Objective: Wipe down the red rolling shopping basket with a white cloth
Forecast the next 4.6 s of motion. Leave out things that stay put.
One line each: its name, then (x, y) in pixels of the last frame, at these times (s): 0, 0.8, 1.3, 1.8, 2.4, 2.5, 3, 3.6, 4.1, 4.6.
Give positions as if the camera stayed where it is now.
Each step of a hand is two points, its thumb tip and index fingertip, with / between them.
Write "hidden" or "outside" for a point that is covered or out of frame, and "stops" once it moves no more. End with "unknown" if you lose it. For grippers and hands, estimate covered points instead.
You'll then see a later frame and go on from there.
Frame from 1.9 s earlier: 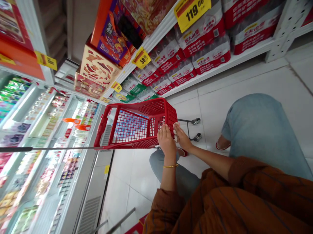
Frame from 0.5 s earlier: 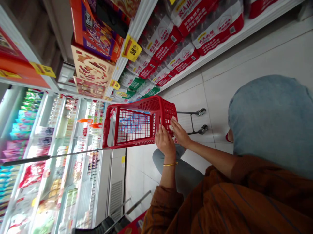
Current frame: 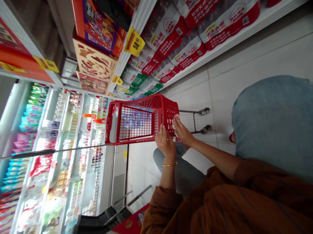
white cloth: (176, 121) (174, 126) (173, 122) (169, 123) (171, 127) (168, 126) (170, 126) (167, 126) (172, 125) (172, 124)
left hand: (166, 132)/(164, 125) (162, 134)/(159, 128) (162, 132)/(161, 119) (164, 135)/(165, 125) (164, 137)/(163, 128) (164, 137)/(164, 129) (164, 137)/(164, 129) (165, 136)/(164, 128) (164, 137)/(165, 129) (164, 134)/(162, 127)
right hand: (176, 129)/(174, 118) (173, 132)/(171, 124) (173, 126)/(171, 115) (170, 129)/(165, 121) (172, 133)/(170, 124) (170, 132)/(167, 124) (170, 134)/(167, 126) (168, 131)/(166, 122) (173, 132)/(171, 124) (174, 127)/(170, 122)

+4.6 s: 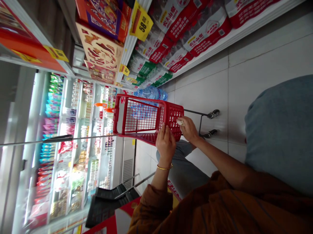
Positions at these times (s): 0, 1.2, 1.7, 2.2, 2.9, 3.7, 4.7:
red rolling shopping basket: (152, 120) (151, 116) (154, 115) (155, 114) (156, 114) (155, 114) (153, 116)
white cloth: (180, 122) (172, 113) (175, 113) (182, 114) (177, 111) (174, 106) (180, 113)
left hand: (170, 133)/(169, 125) (167, 125)/(165, 113) (169, 125)/(167, 113) (170, 125)/(169, 115) (175, 121)/(169, 115) (175, 119)/(169, 114) (176, 122)/(167, 115)
right hand: (182, 124)/(177, 119) (174, 118)/(169, 110) (174, 121)/(173, 112) (183, 120)/(180, 113) (177, 120)/(175, 111) (174, 117)/(170, 110) (179, 122)/(177, 115)

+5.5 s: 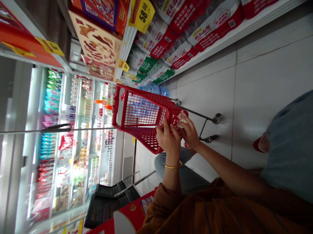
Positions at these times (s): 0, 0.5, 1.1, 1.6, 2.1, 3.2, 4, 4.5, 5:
red rolling shopping basket: (152, 119) (153, 116) (152, 115) (152, 116) (152, 116) (152, 116) (147, 116) (145, 116) (147, 113)
white cloth: (181, 120) (174, 109) (185, 115) (180, 116) (182, 118) (183, 116) (177, 117) (178, 121) (188, 124)
left hand: (171, 125)/(165, 118) (171, 122)/(168, 112) (172, 123)/(167, 113) (173, 123)/(166, 114) (172, 124)/(167, 114) (173, 124)/(167, 115) (173, 126)/(170, 119) (174, 130)/(171, 125) (174, 130)/(169, 125)
right hand: (180, 128)/(177, 124) (174, 122)/(171, 111) (185, 123)/(182, 115) (181, 123)/(178, 114) (181, 124)/(178, 116) (182, 124)/(179, 116) (179, 122)/(174, 111) (182, 127)/(175, 118) (190, 128)/(185, 119)

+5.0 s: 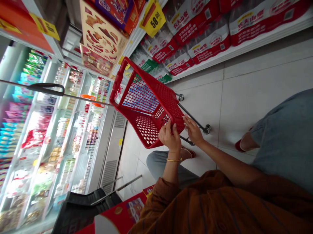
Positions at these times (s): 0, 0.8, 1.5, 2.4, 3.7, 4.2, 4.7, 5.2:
red rolling shopping basket: (150, 106) (148, 105) (148, 104) (152, 100) (155, 98) (156, 97) stops
white cloth: (185, 122) (174, 123) (178, 122) (171, 123) (174, 119) (176, 120) (172, 119) (177, 123)
left hand: (174, 124)/(169, 120) (171, 127)/(165, 118) (168, 133)/(166, 121) (169, 133)/(172, 124) (168, 133)/(172, 128) stops
right hand: (187, 125)/(183, 117) (176, 126)/(170, 117) (182, 128)/(175, 121) (174, 128)/(167, 120) (175, 118)/(172, 115) (170, 120)/(172, 119) (173, 126)/(169, 117) (178, 126)/(174, 120)

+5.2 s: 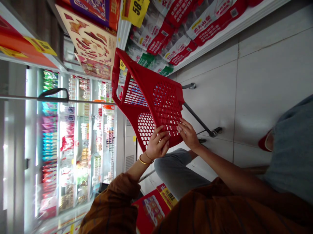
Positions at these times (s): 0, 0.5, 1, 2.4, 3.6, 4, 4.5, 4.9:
red rolling shopping basket: (151, 102) (151, 102) (152, 101) (151, 107) (154, 98) (155, 94) (156, 92) (159, 91)
white cloth: (180, 127) (178, 131) (173, 123) (183, 140) (173, 135) (179, 132) (171, 134) (170, 131)
left hand: (167, 142)/(172, 138) (167, 141)/(171, 137) (168, 142)/(172, 138) (175, 166)/(180, 162) (167, 144)/(165, 134) (164, 142)/(165, 131) (166, 140)/(166, 129) (167, 141)/(168, 130)
right hand: (181, 130)/(176, 123) (175, 130)/(174, 123) (171, 131)/(165, 125) (180, 141)/(179, 132) (172, 141)/(166, 135) (177, 137)/(172, 131) (173, 138)/(169, 128) (171, 138)/(165, 131)

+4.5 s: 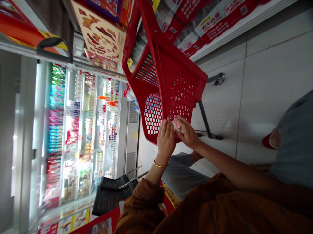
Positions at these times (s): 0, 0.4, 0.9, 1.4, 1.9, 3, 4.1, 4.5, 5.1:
red rolling shopping basket: (165, 84) (167, 84) (168, 81) (168, 80) (168, 80) (169, 78) stops
white cloth: (177, 125) (176, 124) (185, 124) (183, 122) (185, 124) (177, 114) (191, 116) (176, 116) (189, 116)
left hand: (172, 132)/(172, 121) (173, 132)/(174, 121) (176, 132)/(180, 123) (177, 131)/(178, 122) (178, 131)/(180, 124) (172, 124)/(174, 112) (172, 126)/(178, 115) (173, 127)/(176, 113) (168, 128)/(171, 113)
right hand: (178, 130)/(175, 120) (176, 130)/(171, 123) (183, 130)/(180, 123) (183, 128)/(182, 119) (184, 130)/(181, 122) (177, 121)/(174, 110) (189, 121)/(189, 112) (177, 120)/(174, 110) (187, 121)/(186, 112)

